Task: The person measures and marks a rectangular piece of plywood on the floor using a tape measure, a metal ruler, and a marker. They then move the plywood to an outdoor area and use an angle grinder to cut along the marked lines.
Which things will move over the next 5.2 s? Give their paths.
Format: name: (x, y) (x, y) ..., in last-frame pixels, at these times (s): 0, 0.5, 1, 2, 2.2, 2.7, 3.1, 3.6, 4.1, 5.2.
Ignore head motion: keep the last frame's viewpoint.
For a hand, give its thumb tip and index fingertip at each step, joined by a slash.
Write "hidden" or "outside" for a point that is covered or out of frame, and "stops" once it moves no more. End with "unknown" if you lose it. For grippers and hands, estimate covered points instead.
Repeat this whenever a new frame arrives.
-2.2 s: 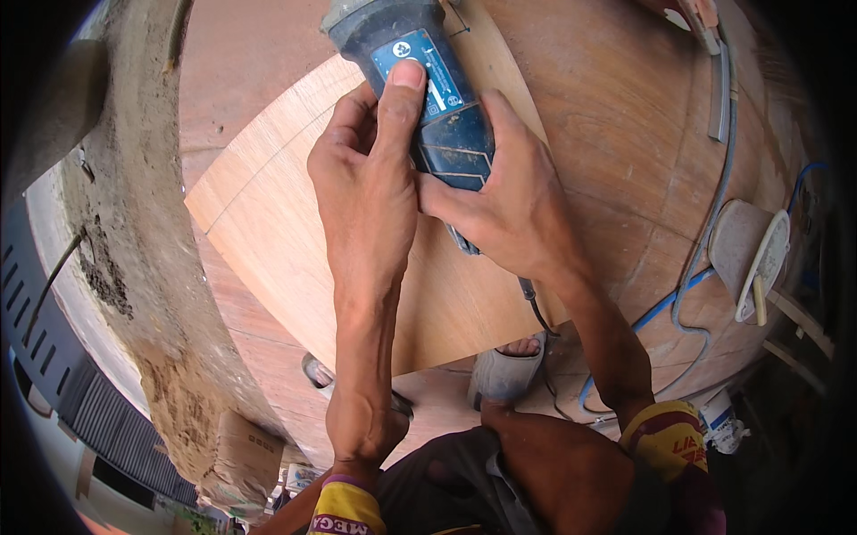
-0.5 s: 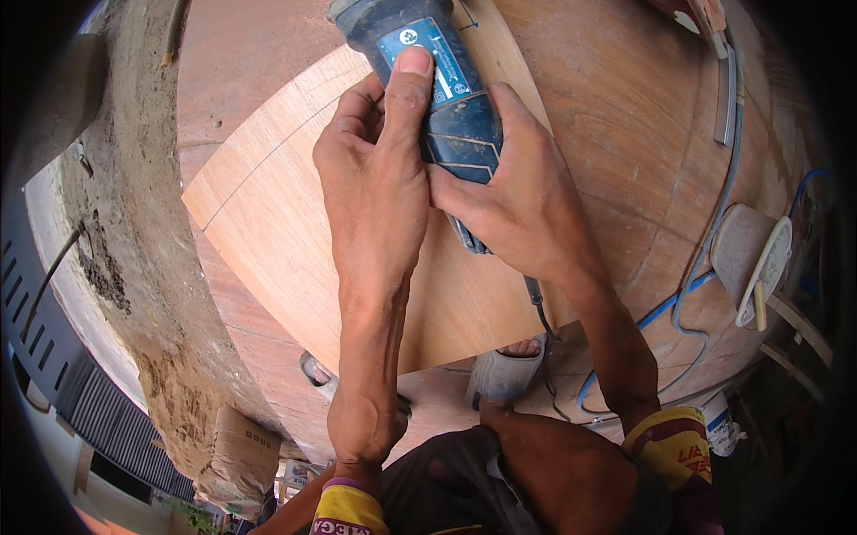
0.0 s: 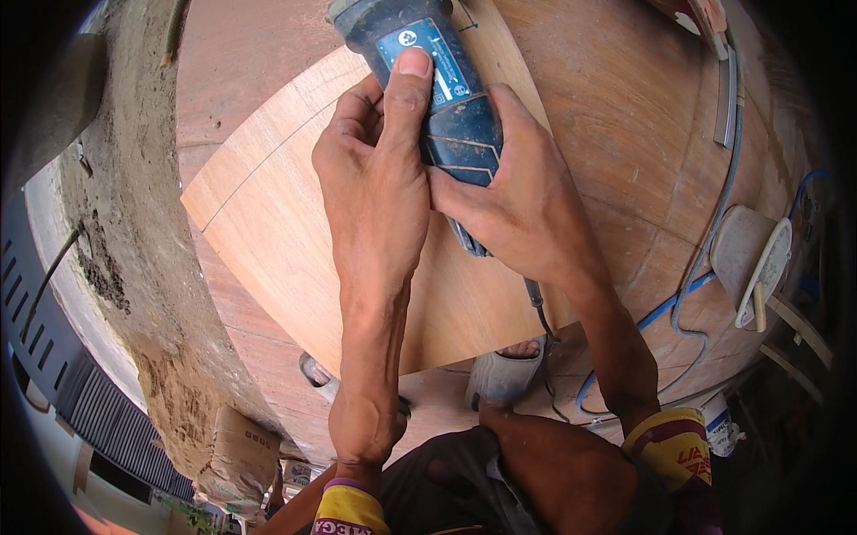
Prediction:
blue angle grinder: (447, 100) (446, 100) (446, 100) (459, 127) (455, 120) (450, 114) (452, 115) (453, 115) (454, 118) (460, 124)
left hand: (417, 57)/(416, 85) (416, 57)/(415, 84) (416, 57)/(414, 86) (424, 84)/(427, 108) (419, 75)/(425, 101) (411, 67)/(421, 97) (414, 66)/(422, 97) (409, 65)/(422, 96) (414, 69)/(427, 100) (417, 75)/(431, 108)
right hand: (425, 171)/(470, 123) (427, 173)/(470, 124) (431, 177)/(463, 124) (441, 208)/(476, 152) (438, 201)/(472, 143) (434, 194)/(468, 135) (440, 195)/(471, 139) (439, 195)/(471, 143) (439, 199)/(473, 145) (442, 209)/(477, 147)

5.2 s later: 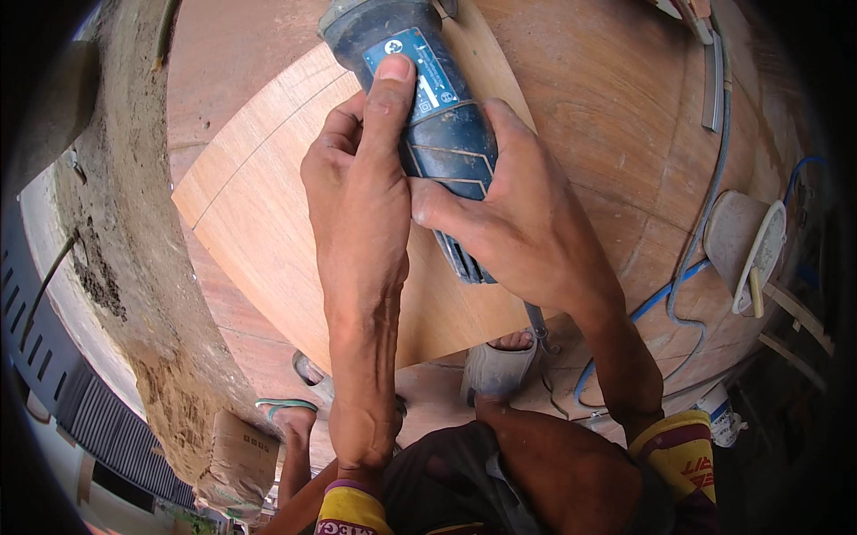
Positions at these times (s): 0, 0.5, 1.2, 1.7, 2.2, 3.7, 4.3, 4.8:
blue angle grinder: (435, 110) (435, 107) (503, 164) (718, 148) (672, 190) (378, 61) (371, 56) (369, 56)
rectangular plywood sheet: (375, 198) (375, 198) (375, 198) (367, 207) (339, 164) (360, 176) stops
left hand: (388, 62)/(408, 97) (391, 62)/(405, 92) (220, 232)/(223, 224) (247, 279)/(250, 277) (186, 126)/(182, 124) (351, 40)/(317, 61) (343, 36)/(313, 59) (341, 36)/(314, 60)
right hand: (419, 194)/(455, 133) (418, 190)/(453, 135) (462, 264)/(490, 155) (672, 232)/(661, 178) (615, 300)/(636, 223) (370, 136)/(404, 83) (368, 130)/(397, 81) (366, 127)/(399, 80)

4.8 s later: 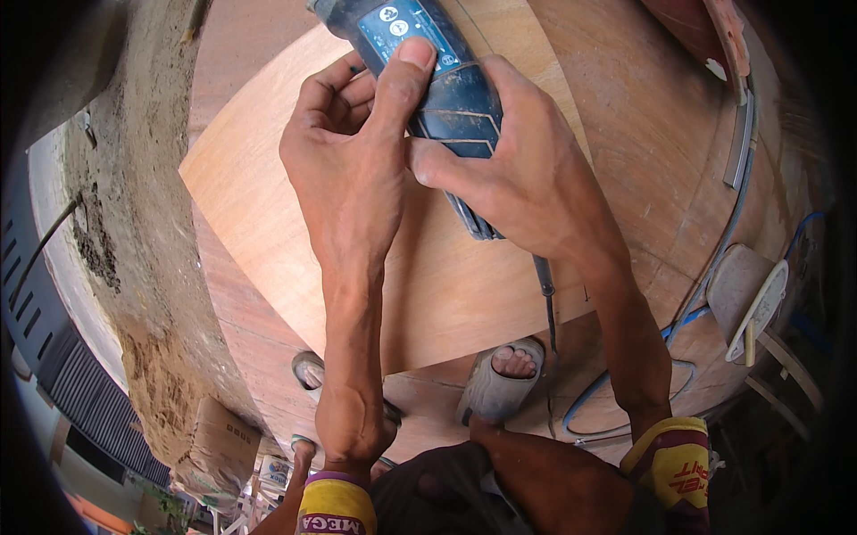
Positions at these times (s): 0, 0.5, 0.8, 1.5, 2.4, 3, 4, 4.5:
blue angle grinder: (439, 75) (440, 75) (443, 79) (448, 89) (454, 116) (469, 129) (487, 166) (496, 182)
left hand: (425, 51)/(375, 65) (427, 51)/(378, 67) (427, 56)/(378, 70) (435, 68)/(384, 79) (321, 120)/(305, 128) (239, 210)/(230, 214) stops
right hand: (425, 151)/(460, 104) (429, 154)/(464, 104) (430, 160)/(467, 106) (437, 172)/(472, 116) (437, 195)/(477, 139) (445, 211)/(483, 156) (469, 243)/(501, 190) (481, 256)/(510, 208)

